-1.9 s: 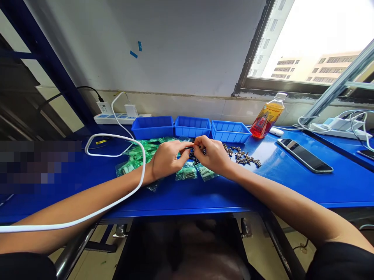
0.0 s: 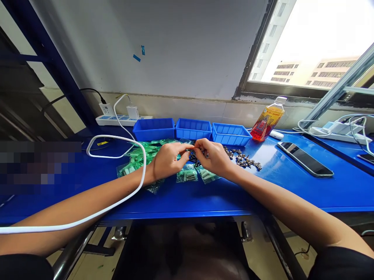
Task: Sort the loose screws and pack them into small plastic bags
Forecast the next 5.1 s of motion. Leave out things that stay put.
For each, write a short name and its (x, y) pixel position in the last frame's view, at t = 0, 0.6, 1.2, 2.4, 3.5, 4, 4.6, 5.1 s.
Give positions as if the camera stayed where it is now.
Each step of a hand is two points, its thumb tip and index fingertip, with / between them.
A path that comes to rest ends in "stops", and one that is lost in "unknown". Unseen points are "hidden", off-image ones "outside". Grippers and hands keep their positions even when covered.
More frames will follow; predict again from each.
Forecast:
left hand: (190, 152)/(196, 150) (191, 151)/(197, 149) (190, 154)/(196, 151) (189, 147)/(189, 158) (190, 150)/(191, 155) (190, 149)/(190, 153) (190, 147)/(189, 147) (194, 148)/(189, 148)
right hand: (196, 148)/(195, 151) (196, 148)/(196, 150) (197, 149)/(196, 152) (197, 150)/(191, 150) (199, 149)/(194, 150) (198, 148)/(192, 142) (197, 146)/(191, 145) (200, 144)/(194, 146)

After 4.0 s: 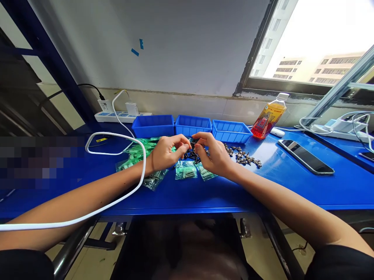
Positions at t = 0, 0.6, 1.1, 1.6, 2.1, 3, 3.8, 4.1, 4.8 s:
small green circuit board with dark part: (192, 144) (189, 143) (192, 144) (191, 147) (186, 152) (186, 155) stops
left hand: (189, 146)/(189, 150) (189, 144)/(189, 144) (193, 145)/(188, 146) (195, 145)/(190, 147) (186, 153)/(182, 155) (188, 158)/(189, 160) (184, 158)/(186, 161) stops
right hand: (197, 146)/(192, 139) (196, 144)/(190, 142) (199, 141)/(193, 143) (197, 145)/(192, 140) (192, 154)/(183, 153) (195, 152)/(184, 154) stops

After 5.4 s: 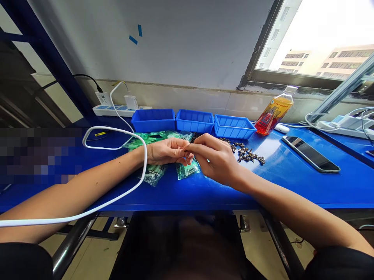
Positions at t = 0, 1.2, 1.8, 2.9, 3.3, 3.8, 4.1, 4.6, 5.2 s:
small green circuit board with dark part: (186, 153) (187, 152) (189, 151) (189, 150) (190, 149) (190, 148) (190, 146) (193, 149) (192, 152)
left hand: (185, 154)/(187, 157) (188, 154)/(186, 156) (189, 155)/(188, 156) (190, 155)/(190, 157) (193, 152)/(190, 154) (194, 153)/(189, 152) (195, 151)/(186, 145) (194, 152)/(190, 154) (192, 154)/(186, 156)

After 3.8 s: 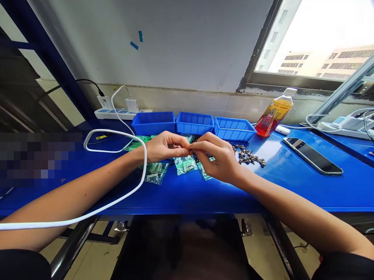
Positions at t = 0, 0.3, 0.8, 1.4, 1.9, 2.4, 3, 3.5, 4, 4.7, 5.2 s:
left hand: (194, 157)/(189, 155) (194, 155)/(185, 148) (193, 156)/(189, 158) (191, 158)/(186, 160) (190, 158)/(185, 160) (189, 157)/(187, 156) (190, 158)/(189, 157) (191, 157)/(190, 156) (189, 156)/(189, 156) (188, 152)/(187, 153) (188, 156)/(184, 157)
right hand: (197, 149)/(187, 150) (200, 153)/(189, 155) (199, 157)/(191, 156) (199, 159)/(188, 159) (198, 159)/(189, 161) (199, 159)/(190, 160) (196, 160)/(189, 160) (196, 159)/(190, 159) (193, 156)/(189, 156) (195, 155)/(191, 152) (196, 158)/(191, 154)

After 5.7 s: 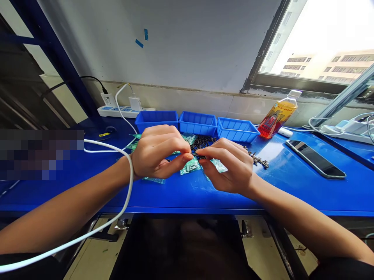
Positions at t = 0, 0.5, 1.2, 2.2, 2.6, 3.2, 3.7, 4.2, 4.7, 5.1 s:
small green circuit board with dark part: (195, 154) (196, 157) (199, 162) (202, 170) (203, 171) (202, 167) (203, 165) (202, 164) (200, 162) (199, 167)
left hand: (194, 158)/(190, 159) (195, 160)/(193, 159) (196, 168)/(194, 166) (199, 172)/(197, 171) (200, 174)/(198, 172) (198, 170)/(195, 168) (199, 168)/(193, 169) (198, 167)/(193, 168) (197, 164)/(193, 166) (198, 167)/(194, 168)
right hand: (201, 160)/(197, 158) (202, 163)/(198, 161) (202, 172)/(200, 164) (206, 198)/(203, 172) (206, 199)/(203, 173) (192, 181)/(200, 169) (195, 177)/(201, 167) (195, 171)/(204, 166) (192, 171)/(203, 166) (192, 180)/(204, 172)

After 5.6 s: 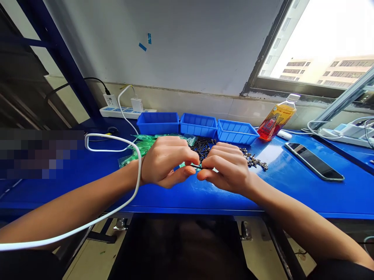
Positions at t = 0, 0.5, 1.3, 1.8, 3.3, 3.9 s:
small green circuit board with dark part: (196, 166) (197, 168) (200, 167) (198, 166) (197, 152) (197, 148)
left hand: (199, 173)/(196, 168) (200, 174)/(197, 170) (200, 170)/(194, 168) (198, 169)/(192, 169) (196, 155)/(199, 152) (196, 152)/(200, 148)
right hand: (195, 178)/(205, 173) (193, 180)/(205, 173) (193, 183)/(203, 172) (195, 180)/(204, 173) (202, 147)/(205, 155) (200, 146)/(203, 153)

